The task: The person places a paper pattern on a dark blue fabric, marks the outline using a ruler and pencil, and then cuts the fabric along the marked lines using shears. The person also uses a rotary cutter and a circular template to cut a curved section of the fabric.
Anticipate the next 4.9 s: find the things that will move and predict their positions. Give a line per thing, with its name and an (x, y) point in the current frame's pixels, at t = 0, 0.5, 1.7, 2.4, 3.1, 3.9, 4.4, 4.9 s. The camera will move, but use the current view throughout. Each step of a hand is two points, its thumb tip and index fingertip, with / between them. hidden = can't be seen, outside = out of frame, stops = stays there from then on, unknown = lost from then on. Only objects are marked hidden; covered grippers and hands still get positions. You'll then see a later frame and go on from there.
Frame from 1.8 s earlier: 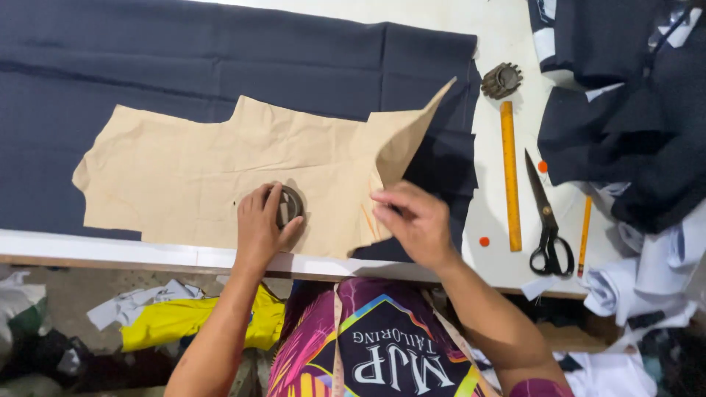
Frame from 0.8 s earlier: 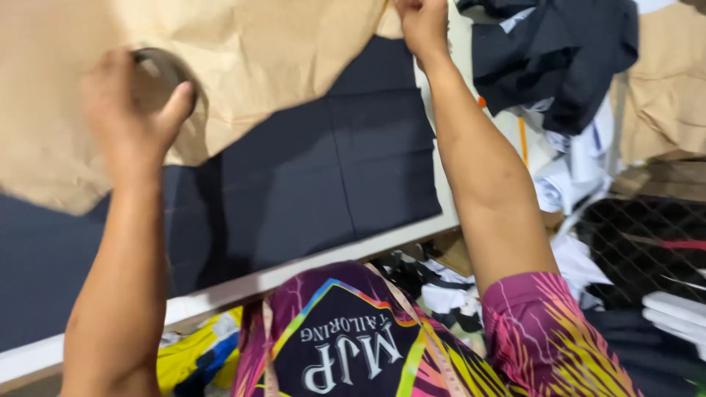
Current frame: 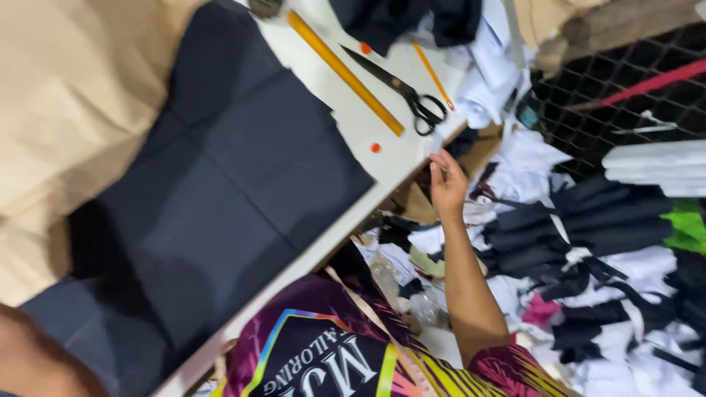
black-handled tailor's shears: (406, 94) (412, 86) (401, 212) (401, 201) (388, 185) (360, 182) (338, 176) (319, 172)
left hand: (62, 268)/(64, 284) (319, 229)/(320, 220) (342, 213)/(345, 203) (343, 212)/(345, 202) (344, 214)/(345, 203) (344, 216)/(344, 203) (342, 217)/(341, 205) (346, 226)/(341, 214)
right hand: (432, 161)/(439, 145) (432, 120)/(430, 85) (426, 249)/(414, 235) (429, 233)/(421, 224) (415, 208)/(406, 197) (389, 210)/(385, 202) (369, 207)/(367, 199) (350, 204)/(347, 197)

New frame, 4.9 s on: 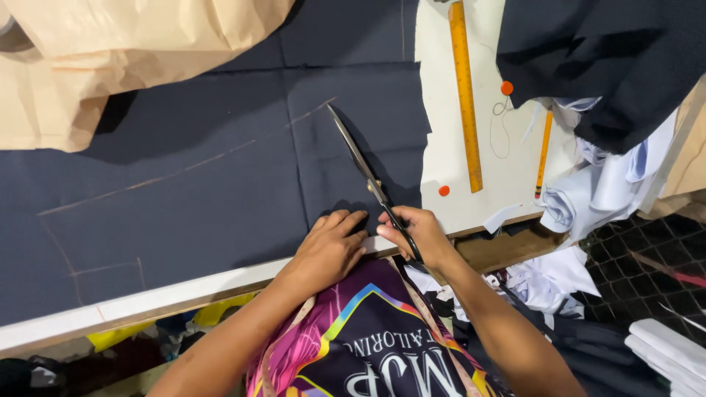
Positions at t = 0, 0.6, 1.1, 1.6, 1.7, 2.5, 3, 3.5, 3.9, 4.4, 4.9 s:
black-handled tailor's shears: (375, 187) (375, 180) (411, 89) (398, 79) (398, 77) (350, 105) (324, 120) (298, 134) (267, 148) (237, 158) (209, 166)
left hand: (364, 249)/(366, 233) (343, 182)/(341, 154) (353, 180)/(345, 151) (350, 179)/(344, 151) (352, 181)/(344, 151) (352, 182)/(344, 155) (353, 181)/(345, 155) (347, 178)/(344, 154) (340, 178)/(339, 159) (348, 174)/(348, 160) (330, 181)/(331, 164)
right hand: (381, 230)/(382, 219) (384, 220)/(381, 214) (457, 114)/(443, 93) (444, 93)/(427, 76) (445, 91)/(435, 78) (394, 123)/(382, 107) (361, 139)/(354, 125) (335, 156)/(333, 143) (308, 175)/(305, 160) (277, 186)/(274, 171) (251, 193)/(248, 177)

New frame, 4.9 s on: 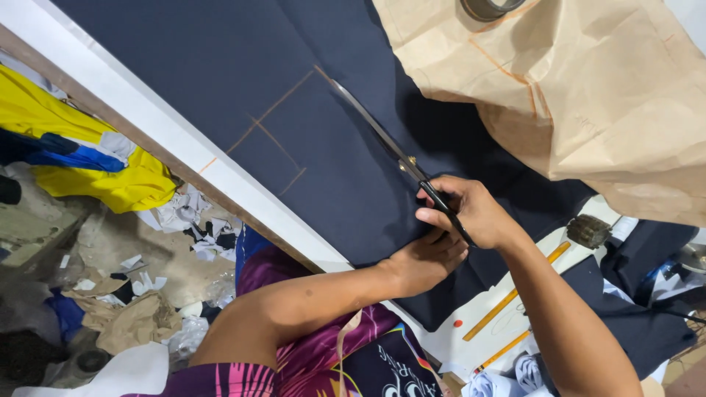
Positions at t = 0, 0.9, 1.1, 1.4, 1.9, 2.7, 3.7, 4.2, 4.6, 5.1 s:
black-handled tailor's shears: (409, 167) (393, 156) (396, 154) (443, 194) (317, 308) (192, 178) (178, 180) (201, 154) (221, 143) (224, 139)
left hand: (453, 260)/(464, 251) (458, 265)/(463, 253) (455, 268)/(467, 251) (442, 293)/(452, 269) (211, 101)/(252, 65) (220, 107)/(271, 61) (202, 103)/(263, 61) (190, 99)/(258, 68) (190, 102)/(258, 72) (226, 95)/(292, 64)
right hand: (420, 217)/(422, 203) (404, 209)/(409, 197) (407, 207)/(409, 193) (450, 250)/(450, 230) (296, 360)/(305, 333) (89, 235)/(127, 219) (50, 258)/(69, 253) (100, 199)/(129, 197) (114, 187)/(137, 189) (131, 180)/(145, 178)

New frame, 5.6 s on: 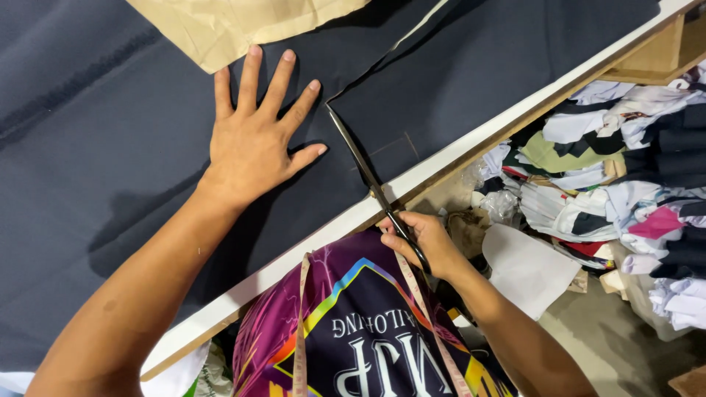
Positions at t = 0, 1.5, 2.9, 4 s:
black-handled tailor's shears: (376, 193) outside outside outside
large dark blue fabric: (165, 165) (165, 165) (165, 144) (566, 257)
small dark blue fabric panel: hidden (613, 39) (500, 129) hidden
left hand: (328, 147)/(317, 84) outside (175, 129)/(114, 103) unknown
right hand: (383, 237)/(382, 230) outside (371, 100)/(371, 98) (488, 167)/(498, 127)

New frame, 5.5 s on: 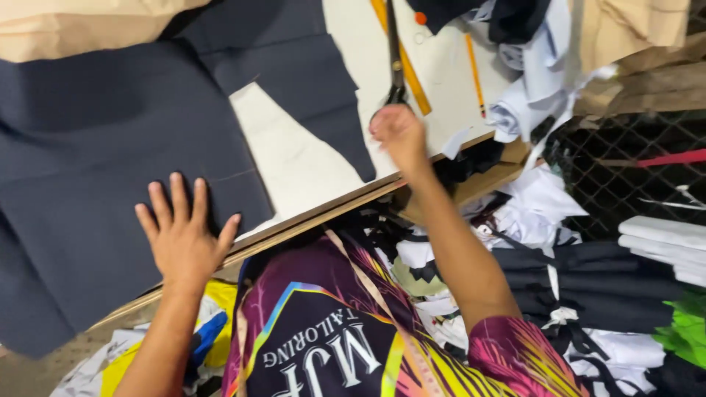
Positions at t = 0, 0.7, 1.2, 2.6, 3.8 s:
large dark blue fabric: (132, 154) (100, 176) (100, 176) (100, 176) (71, 202)
yellow ruler: (406, 61) outside (193, 189) (208, 197) (206, 191)
round orange tailor's chalk: (391, 128) (391, 128) (391, 128) (283, 161) hidden
left hand: (237, 221)/(203, 184) (236, 221)/(195, 185) (218, 217)/(203, 206) (223, 226)/(197, 171) (225, 224)/(203, 171)
right hand: (380, 122)/(382, 115) (447, 70)/(453, 65) (279, 233)/(267, 226) (288, 160)/(285, 153) (234, 179)/(231, 183)

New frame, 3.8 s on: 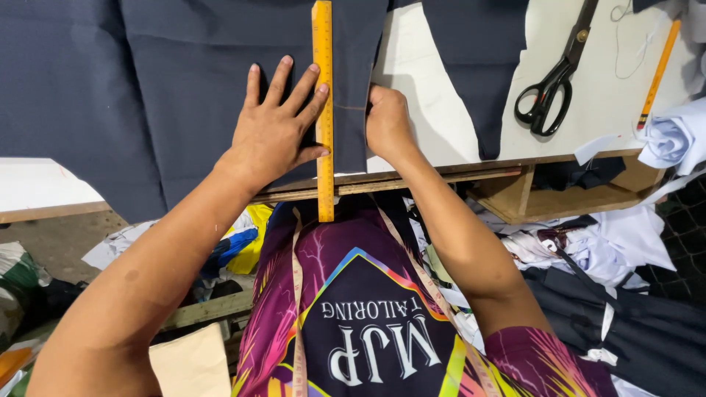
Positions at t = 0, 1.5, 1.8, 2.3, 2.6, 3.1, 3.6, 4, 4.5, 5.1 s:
large dark blue fabric: (199, 77) (311, 70) (311, 70) (311, 70) (311, 70) (302, 71) (297, 67) (297, 73) (293, 73) (298, 59)
yellow ruler: (323, 110) (271, 167) (306, 147) (306, 126) (306, 125) (305, 125) (303, 124) (306, 125) stops
round orange tailor's chalk: hidden hidden (389, 95) (391, 64) (393, 46) hidden hidden hidden hidden (423, 82)
left hand: (327, 152)/(327, 87) (384, 172)/(383, 173) (379, 166)/(347, 164) (386, 130)/(319, 121) (388, 129)/(319, 121) (388, 128)/(319, 120) (390, 128)/(321, 118) stops
right hand: (351, 106)/(346, 110) (389, 118)/(362, 114) (397, 101)/(370, 95) (400, 101)/(382, 104) (399, 46)/(388, 28) (367, 55)/(366, 46) (364, 87)/(358, 80) (354, 88)/(348, 88) (345, 97)/(345, 97) (418, 82)/(413, 76)

